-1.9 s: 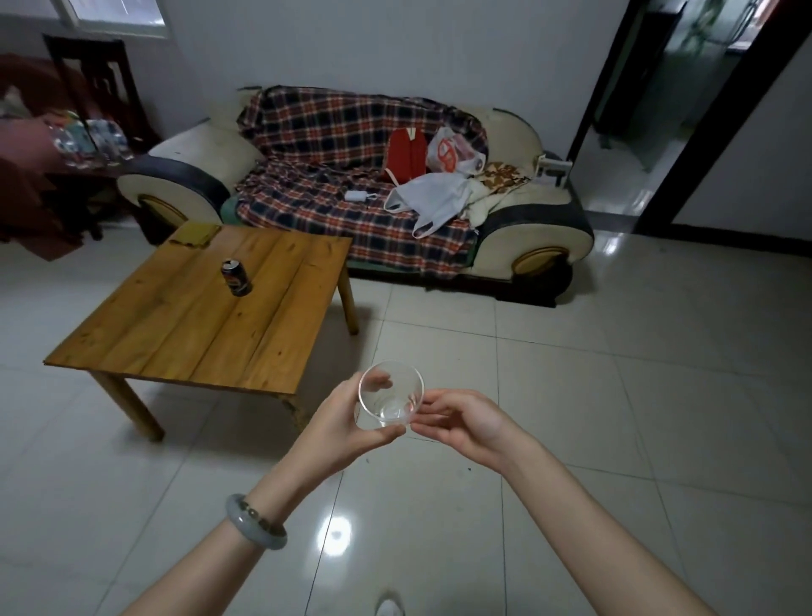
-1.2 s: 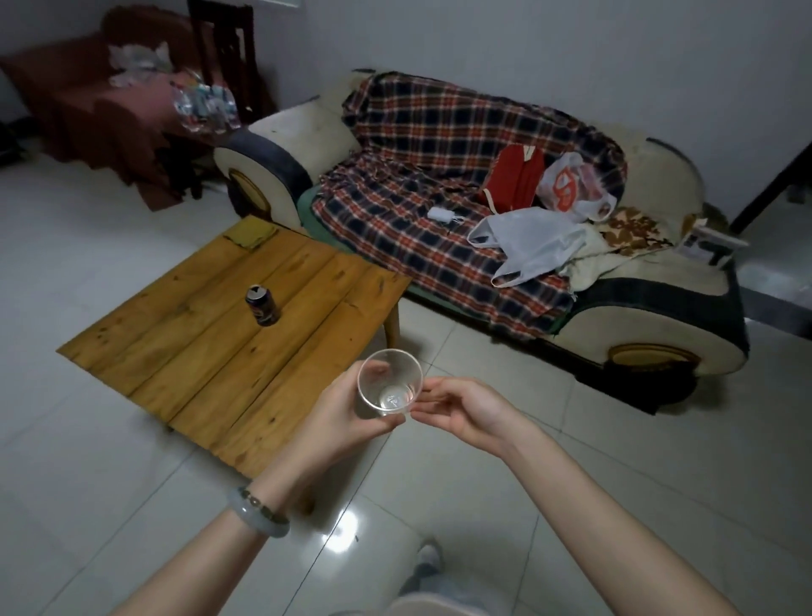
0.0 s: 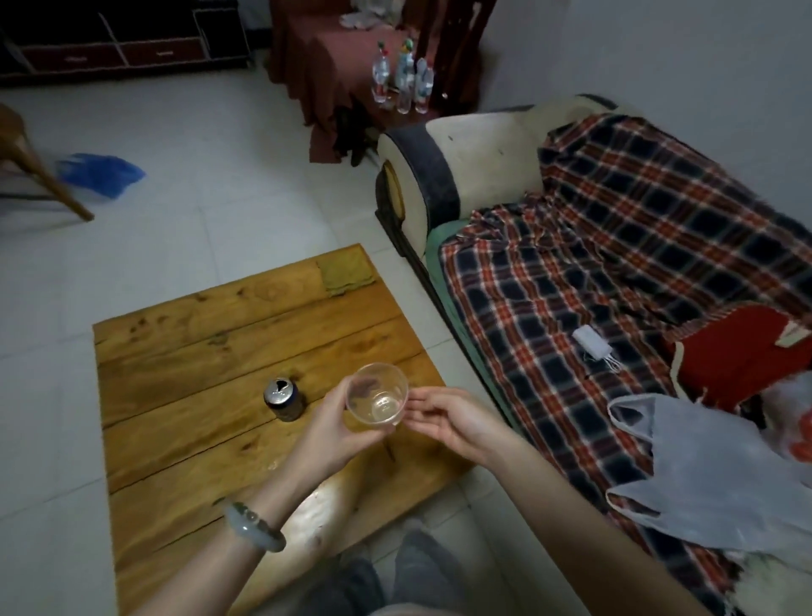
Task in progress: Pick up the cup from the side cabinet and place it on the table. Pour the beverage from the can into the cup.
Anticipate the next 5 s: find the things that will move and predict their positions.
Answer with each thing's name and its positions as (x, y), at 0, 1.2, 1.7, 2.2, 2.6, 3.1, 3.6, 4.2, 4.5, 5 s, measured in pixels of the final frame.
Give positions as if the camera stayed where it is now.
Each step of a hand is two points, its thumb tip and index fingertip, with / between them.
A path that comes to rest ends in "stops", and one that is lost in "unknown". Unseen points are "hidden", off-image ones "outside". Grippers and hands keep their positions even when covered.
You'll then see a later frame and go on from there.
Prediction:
clear plastic cup: (378, 396) (327, 380) (334, 378) stops
blue soda can: (284, 399) (284, 399) (284, 399) (284, 399) (284, 399) (284, 399) (282, 398) (283, 401) (283, 393) (363, 350)
left hand: (400, 432)/(381, 381) (348, 392)/(324, 374) (352, 386)/(329, 376) (349, 399)/(318, 381) (317, 433)/(289, 419) (279, 436)/(253, 404) (275, 442)/(266, 402) (275, 444)/(256, 423) (256, 414)/(273, 414) (354, 373)/(360, 369)
right hand: (416, 404)/(401, 394) (343, 384)/(332, 386) (352, 384)/(338, 382) (361, 380)/(344, 374) (335, 361)/(326, 351) (301, 418)/(300, 389) (284, 425)/(288, 384) (274, 421)/(279, 386) (277, 420)/(275, 384) (356, 381)/(358, 341)

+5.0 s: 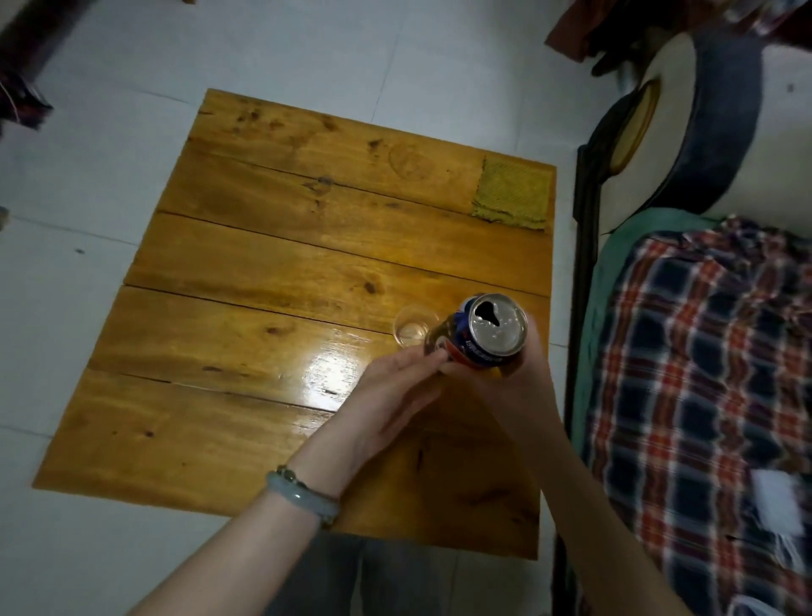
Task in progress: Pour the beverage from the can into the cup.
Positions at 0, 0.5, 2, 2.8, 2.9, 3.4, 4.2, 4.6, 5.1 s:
blue soda can: (482, 331) (497, 347) (463, 328) stops
left hand: (445, 360)/(458, 358) (441, 394)/(432, 369) (420, 351)/(409, 315) stops
right hand: (440, 373)/(482, 311) (464, 377)/(492, 326) (456, 357)/(458, 318) (459, 355)/(463, 310) (459, 355)/(463, 308) stops

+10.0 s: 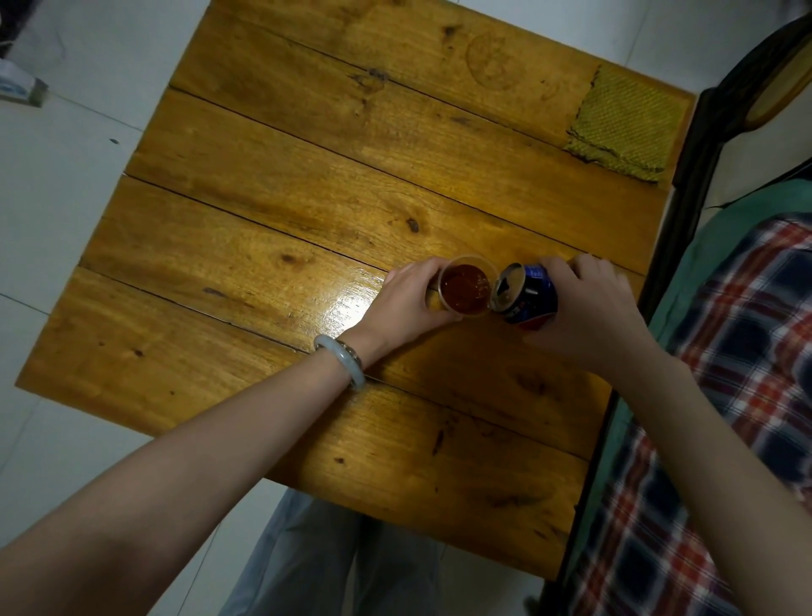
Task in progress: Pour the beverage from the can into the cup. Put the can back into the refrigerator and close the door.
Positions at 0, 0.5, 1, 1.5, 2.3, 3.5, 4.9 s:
blue soda can: (528, 293) (537, 276) (375, 220) (363, 249) (361, 252) (327, 257) hidden
left hand: (465, 316)/(455, 265) (442, 321)/(423, 257) (368, 286)/(348, 203) (349, 278)/(345, 229) (380, 293)/(338, 217) (360, 301)/(321, 231) unknown
right hand: (522, 331)/(536, 261) (504, 320)/(528, 244) (334, 274)/(368, 184) (332, 276)/(365, 228) (375, 303)/(393, 252) (381, 282)/(361, 274) unknown

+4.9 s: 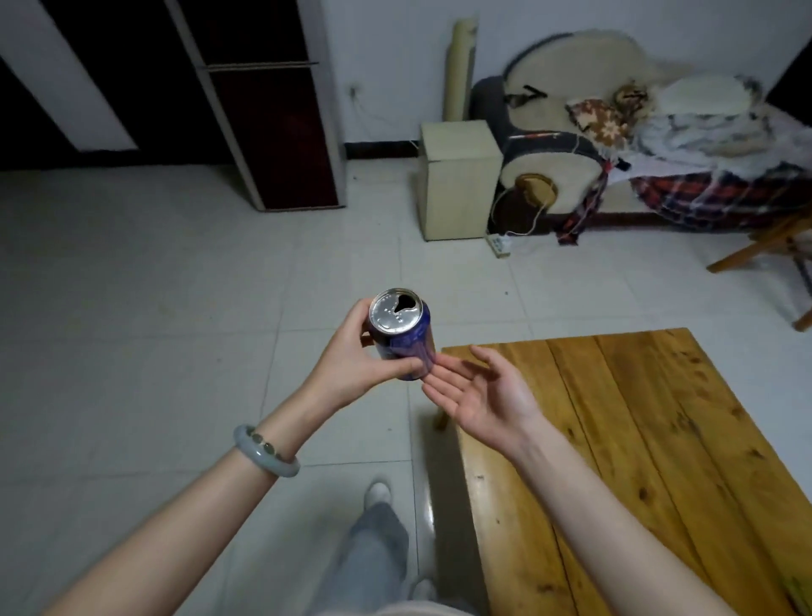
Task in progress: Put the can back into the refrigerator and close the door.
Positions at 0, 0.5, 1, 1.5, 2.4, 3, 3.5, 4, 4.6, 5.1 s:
blue soda can: (402, 333) (189, 311) (18, 231) (6, 157) (59, 45) (94, 15) outside outside outside outside
dark red upper refrigerator door: (244, 28) (244, 28) (244, 28) (244, 28) (244, 28) (244, 28) (244, 28) (244, 28) (244, 28) outside
left hand: (426, 367)/(401, 308) (219, 336)/(180, 286) (44, 251)/(11, 207) (23, 169)/(6, 141) (71, 61)/(56, 34) (103, 25)/(93, 5) outside outside outside outside
right hand: (462, 350)/(426, 358) (268, 309)/(242, 332) (89, 237)/(75, 257) (75, 172)/(56, 183) (100, 68)/(94, 78) (127, 32)/(118, 38) outside/(144, 2) outside outside outside

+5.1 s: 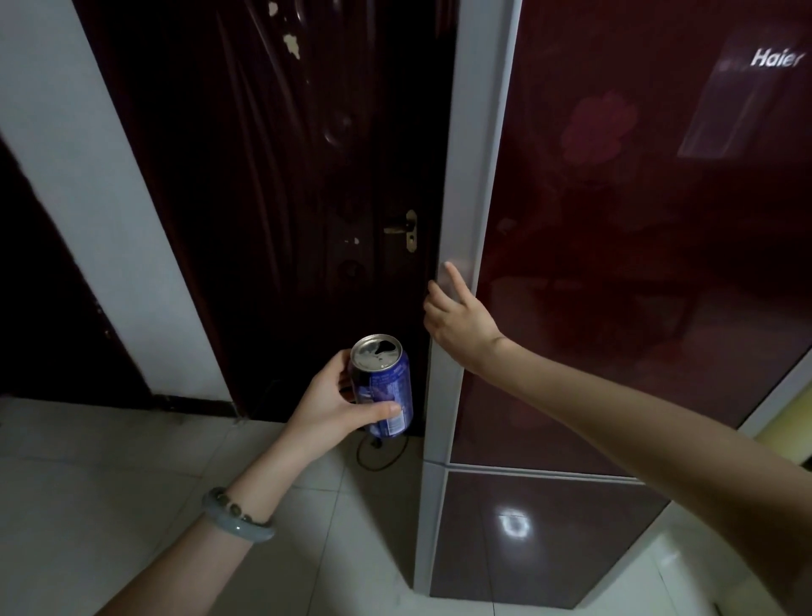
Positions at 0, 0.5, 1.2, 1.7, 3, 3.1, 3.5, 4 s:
blue soda can: (382, 385) (367, 401) (336, 406) (390, 481) outside outside outside outside
dark red upper refrigerator door: (628, 248) (627, 249) (652, 250) (719, 275) outside outside outside outside
left hand: (398, 414)/(381, 362) (382, 432)/(367, 376) (346, 439)/(340, 381) (404, 541)/(399, 443) outside outside outside outside
right hand: (447, 327)/(427, 302) (441, 333)/(427, 306) (446, 348)/(426, 320) (515, 474)/(498, 447) unknown

